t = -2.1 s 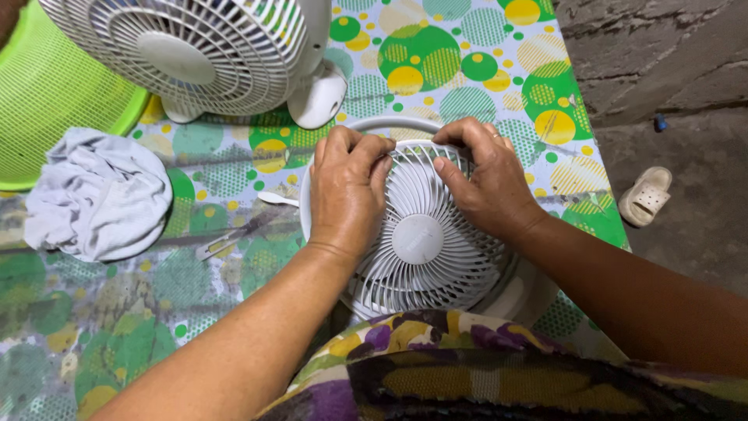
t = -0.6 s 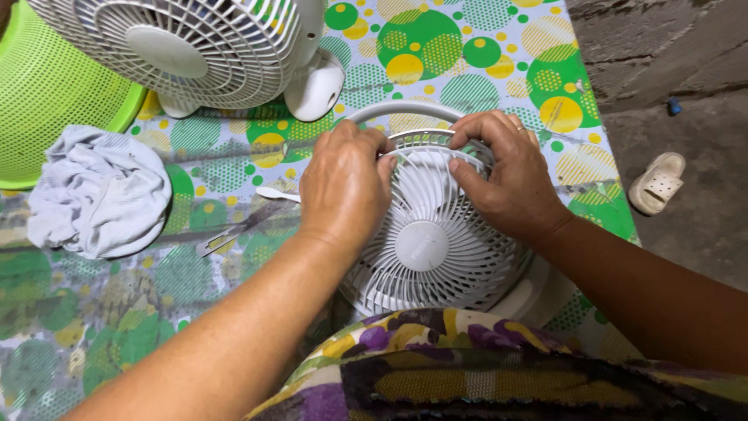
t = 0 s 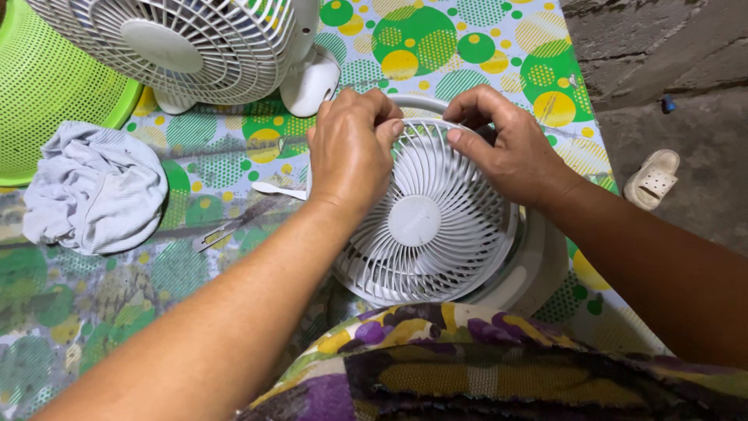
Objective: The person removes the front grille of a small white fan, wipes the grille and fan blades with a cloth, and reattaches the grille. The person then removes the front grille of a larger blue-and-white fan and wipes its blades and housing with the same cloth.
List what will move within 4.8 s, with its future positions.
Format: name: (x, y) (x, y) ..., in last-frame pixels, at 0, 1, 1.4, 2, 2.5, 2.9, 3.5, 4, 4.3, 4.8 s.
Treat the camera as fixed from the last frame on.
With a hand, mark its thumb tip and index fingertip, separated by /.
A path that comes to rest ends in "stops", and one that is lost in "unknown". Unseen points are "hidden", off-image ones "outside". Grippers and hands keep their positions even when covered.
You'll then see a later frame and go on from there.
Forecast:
small white fan: (418, 218) (419, 214) (417, 214) (416, 215) (426, 205) (443, 200) (442, 202) (447, 205) (447, 209) (466, 191)
left hand: (399, 127)/(393, 119) (393, 124)/(385, 120) (390, 125)/(378, 119) (386, 127)/(376, 122) (347, 164)/(340, 152) (384, 132)/(380, 121) (420, 109)/(419, 98) (415, 112)/(426, 112) (417, 116)/(417, 112) (386, 169)/(376, 147)
right hand: (449, 138)/(450, 121) (437, 138)/(442, 119) (440, 142)/(446, 117) (431, 151)/(436, 118) (453, 138)/(463, 106) (493, 134)/(520, 99) (467, 110)/(469, 88) (463, 127)/(461, 112) (464, 134)/(461, 118) (517, 110)/(517, 103)

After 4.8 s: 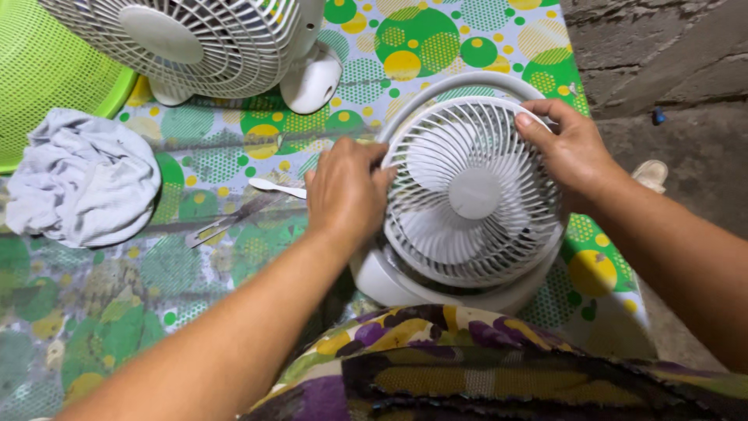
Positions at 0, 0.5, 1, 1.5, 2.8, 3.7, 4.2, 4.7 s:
small white fan: (470, 196) (419, 216) (427, 217) (417, 193) (442, 239) (447, 242) (444, 242) (440, 245)
left hand: (392, 172)/(383, 150) (394, 126)/(397, 112) (412, 128)/(402, 103) (363, 129)/(357, 119) (428, 155)/(425, 158) (413, 160)/(432, 154) (409, 160)/(431, 154) (414, 163)/(431, 161)
right hand: (521, 119)/(520, 111) (481, 133)/(484, 145) (487, 135)/(473, 158) (491, 151)/(491, 167) (475, 166)/(464, 165) (476, 155)/(468, 168) (448, 179)/(436, 159) (445, 184)/(438, 164)

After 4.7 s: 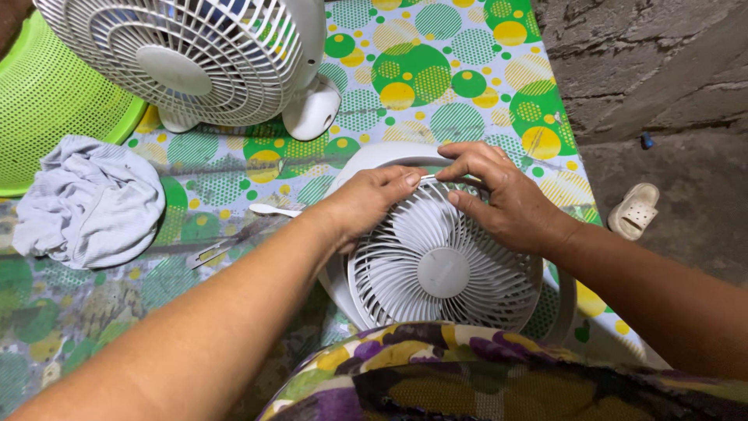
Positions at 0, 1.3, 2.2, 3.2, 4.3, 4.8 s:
small white fan: (444, 260) (444, 252) (447, 254) (448, 265) (425, 211) (431, 217)
left hand: (419, 179)/(435, 178) (425, 206)/(417, 180) (421, 218)/(410, 186) (423, 188)/(424, 200) (381, 179)/(362, 155) (372, 193)/(378, 156)
right hand: (449, 200)/(442, 181) (451, 163)/(461, 170) (428, 167)/(426, 173) (451, 195)/(439, 179) (500, 178)/(482, 178) (480, 149)/(482, 135)

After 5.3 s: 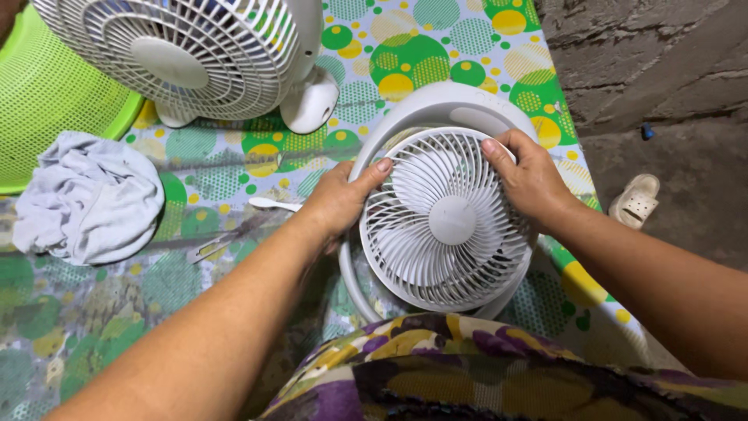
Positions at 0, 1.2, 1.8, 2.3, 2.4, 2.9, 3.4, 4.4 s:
small white fan: (446, 210) (444, 174) (437, 196) (418, 205) (414, 210) (402, 214) (440, 156) (432, 125)
pale grey cloth: (90, 199) (90, 199) (92, 188) (311, 196) (288, 191) (318, 188) (285, 224) (313, 63)
left hand: (386, 164)/(385, 167) (319, 165)/(326, 168) (162, 194)/(131, 184) (433, 202)/(417, 164) (394, 167)/(374, 136) (362, 177)/(356, 155) (327, 151)/(365, 159) (383, 2)/outside
right hand: (486, 146)/(486, 155) (526, 145)/(501, 147) (505, 163)/(504, 157) (469, 162)/(475, 159) (472, 167)/(481, 162) (468, 172)/(469, 170) (522, 159)/(495, 157) (502, 59)/(509, 43)

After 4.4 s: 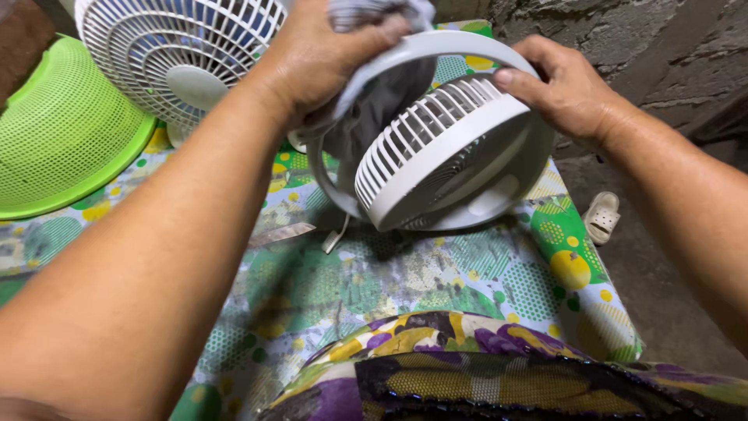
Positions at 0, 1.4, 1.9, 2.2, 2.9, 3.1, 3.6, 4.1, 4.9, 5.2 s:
small white fan: (438, 138) (465, 68) (431, 40) (428, 33) (418, 51) (413, 52) (415, 37) (405, 36) stops
pale grey cloth: (374, 76) (235, 227) (111, 196) (114, 204) (130, 211) (143, 223) stops
left hand: (400, 32)/(399, 14) (194, 173)/(234, 182) (31, 152)/(72, 155) (70, 163)/(81, 176) (103, 180)/(101, 197) (151, 186)/(117, 216) (253, 195)/(209, 162) (299, 200)/(272, 169) (265, 185)/(236, 166) (260, 196)/(230, 179)
right hand: (497, 79)/(499, 67) (590, 24)/(537, 29) outside/(516, 7) outside/(505, 11) (501, 49)/(495, 46) (478, 56)/(487, 59) (448, 86)/(468, 61) (437, 63)/(465, 23) (434, 82)/(451, 77) (338, 2)/outside

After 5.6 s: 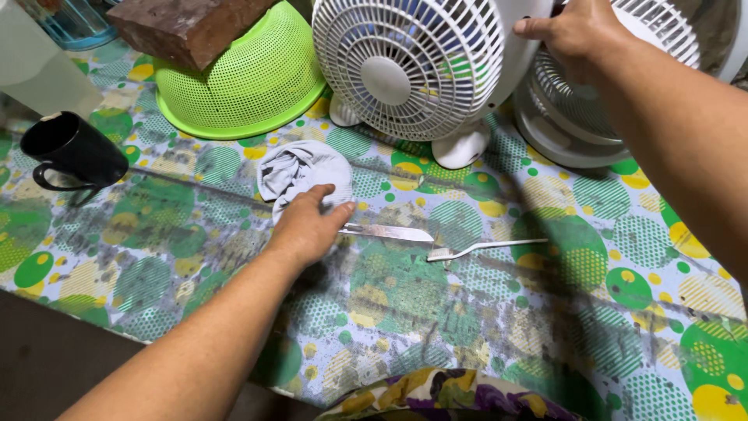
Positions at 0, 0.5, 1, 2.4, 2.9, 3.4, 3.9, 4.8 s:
pale grey cloth: (303, 178) (303, 178) (303, 178) (303, 178) (303, 178) (303, 178) (303, 178) (311, 200)
large blue-and-white fan: (421, 68) (379, 113) (408, 202) (582, 297) (597, 297) (583, 295) (592, 290) (596, 291)
metal knife: (383, 232) (383, 232) hidden hidden hidden hidden (405, 245) (378, 241)
left hand: (350, 207)/(329, 188) (178, 105)/(255, 121) (295, 183)/(311, 194) (459, 283)/(452, 285) (429, 272)/(418, 293) (433, 240)/(413, 241) (393, 254)/(389, 249) (341, 215)/(329, 188)
right hand: (516, 25)/(524, 8) (483, 144)/(504, 79) (525, 228)/(548, 192) outside/(717, 305) outside (741, 287)/outside (704, 306)/outside (709, 316)/outside

